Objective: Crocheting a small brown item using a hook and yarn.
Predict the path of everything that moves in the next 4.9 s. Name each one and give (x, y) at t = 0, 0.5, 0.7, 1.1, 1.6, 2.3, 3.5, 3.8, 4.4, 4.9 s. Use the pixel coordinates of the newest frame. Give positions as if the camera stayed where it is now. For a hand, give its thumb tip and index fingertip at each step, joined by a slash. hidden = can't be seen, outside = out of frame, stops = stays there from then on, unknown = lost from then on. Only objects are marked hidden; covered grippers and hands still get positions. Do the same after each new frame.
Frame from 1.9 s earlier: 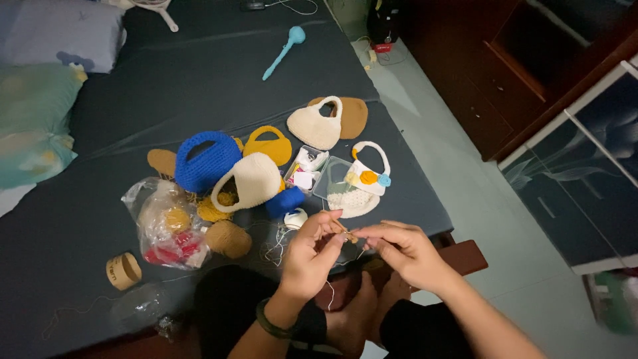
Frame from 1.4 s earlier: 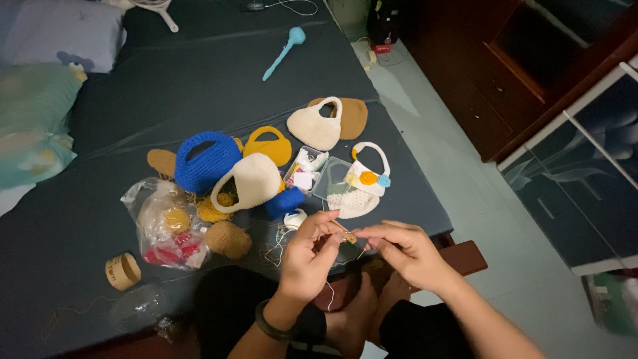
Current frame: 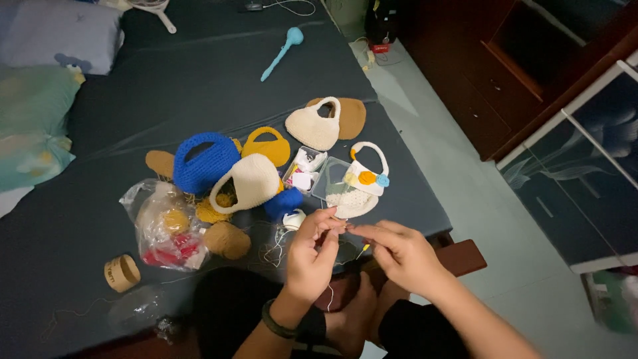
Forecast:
small brown crochet piece: (342, 226) (344, 225) (345, 223) (355, 225) (348, 227) (336, 226) (352, 232) (344, 231) (343, 238) (340, 237)
left hand: (338, 235)/(337, 209) (341, 235)/(336, 211) (341, 236)/(337, 209) (348, 236)/(340, 205) (338, 233)/(334, 202) (350, 238)/(347, 206) (349, 239)/(352, 216) (345, 236)/(340, 202) (341, 242)/(342, 207) (335, 244)/(344, 213)
right hand: (378, 249)/(352, 231) (374, 244)/(353, 228) (370, 240)/(354, 225) (367, 231)/(360, 219) (380, 242)/(355, 224) (377, 244)/(352, 225) (367, 237)/(353, 223) (367, 239)/(364, 218) (375, 244)/(368, 240) (378, 248)/(366, 245)

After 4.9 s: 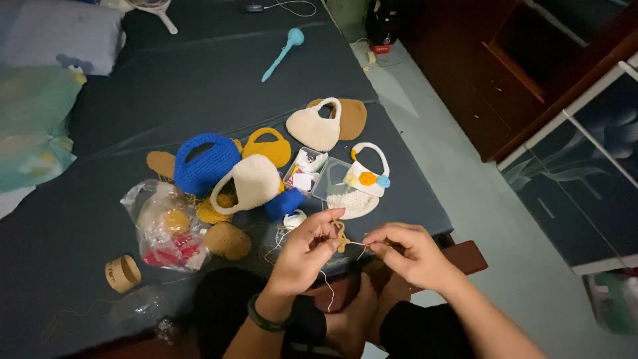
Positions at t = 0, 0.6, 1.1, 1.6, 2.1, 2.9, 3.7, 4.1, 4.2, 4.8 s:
small brown crochet piece: (340, 238) (348, 240) (350, 241) (350, 240) (346, 237) (347, 234) (351, 229) stops
yellow-handled crochet hook: (367, 244) (367, 238) (364, 238) (363, 236) (364, 239) (365, 236) (367, 233) stops
left hand: (334, 245)/(344, 214) (347, 248)/(351, 215) (342, 243)/(348, 221) (337, 243)/(345, 220) (335, 240)/(342, 214) (337, 237)/(340, 212) (341, 236)/(340, 210) (343, 238)/(341, 209) stops
right hand: (378, 249)/(366, 246) (372, 244)/(355, 233) (371, 246)/(353, 237) (374, 244)/(356, 237) (386, 251)/(355, 239) (386, 250)/(354, 237) (374, 242)/(355, 228) (373, 239)/(356, 227) (373, 242)/(356, 229) (369, 236)/(363, 228)

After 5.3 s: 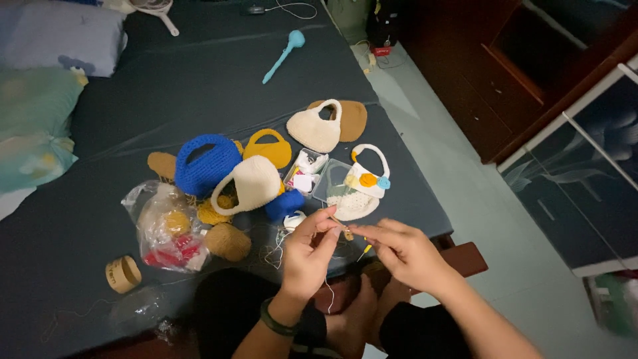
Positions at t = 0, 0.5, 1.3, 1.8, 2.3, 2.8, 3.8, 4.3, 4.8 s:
small brown crochet piece: (347, 233) (339, 230) (344, 236) (345, 240) (345, 244) (337, 232) (356, 243) (355, 247) (347, 246)
yellow-handled crochet hook: (365, 234) (364, 235) (366, 235) (363, 239) (367, 237) (364, 240) (380, 229) (379, 232) (370, 240)
left hand: (337, 233)/(336, 209) (350, 241)/(347, 212) (353, 250)/(353, 214) (352, 245)/(352, 215) (339, 244)/(349, 217) (344, 235)/(328, 202) (258, 217)/(254, 191) (254, 213)/(243, 191) (342, 250)/(344, 232)
right hand: (384, 249)/(353, 230) (376, 247)/(351, 229) (373, 243)/(351, 229) (372, 248)/(348, 234) (375, 244)/(360, 218) (347, 248)/(350, 233) (367, 235)/(363, 242) (364, 240)/(360, 241) (357, 244)/(350, 249)

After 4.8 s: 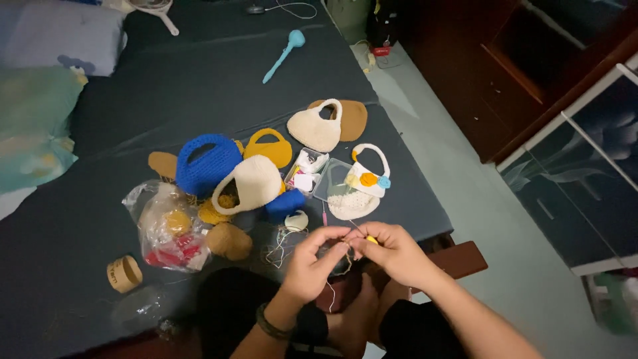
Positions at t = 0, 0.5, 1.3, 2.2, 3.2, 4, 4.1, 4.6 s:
left hand: (342, 249)/(344, 231) (349, 248)/(352, 231) (351, 252)/(346, 234) (351, 250)/(353, 227) (341, 241)/(343, 237) (340, 241)/(344, 236) (340, 241)/(344, 236) (341, 235)/(347, 234)
right hand: (357, 243)/(350, 248) (360, 237)/(355, 243) (365, 236)/(361, 241) (364, 239)/(357, 239) (372, 252)/(351, 233) stops

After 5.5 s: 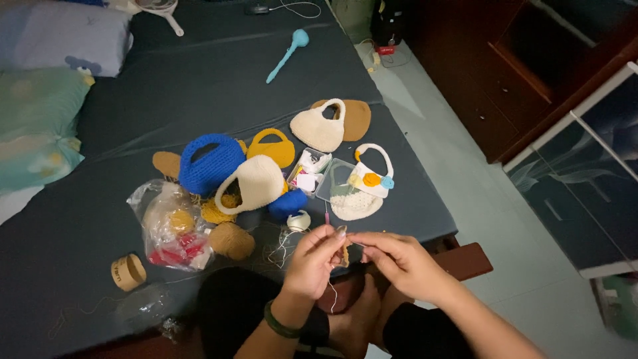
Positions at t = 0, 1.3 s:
left hand: (339, 236)/(343, 241) (345, 254)/(353, 228)

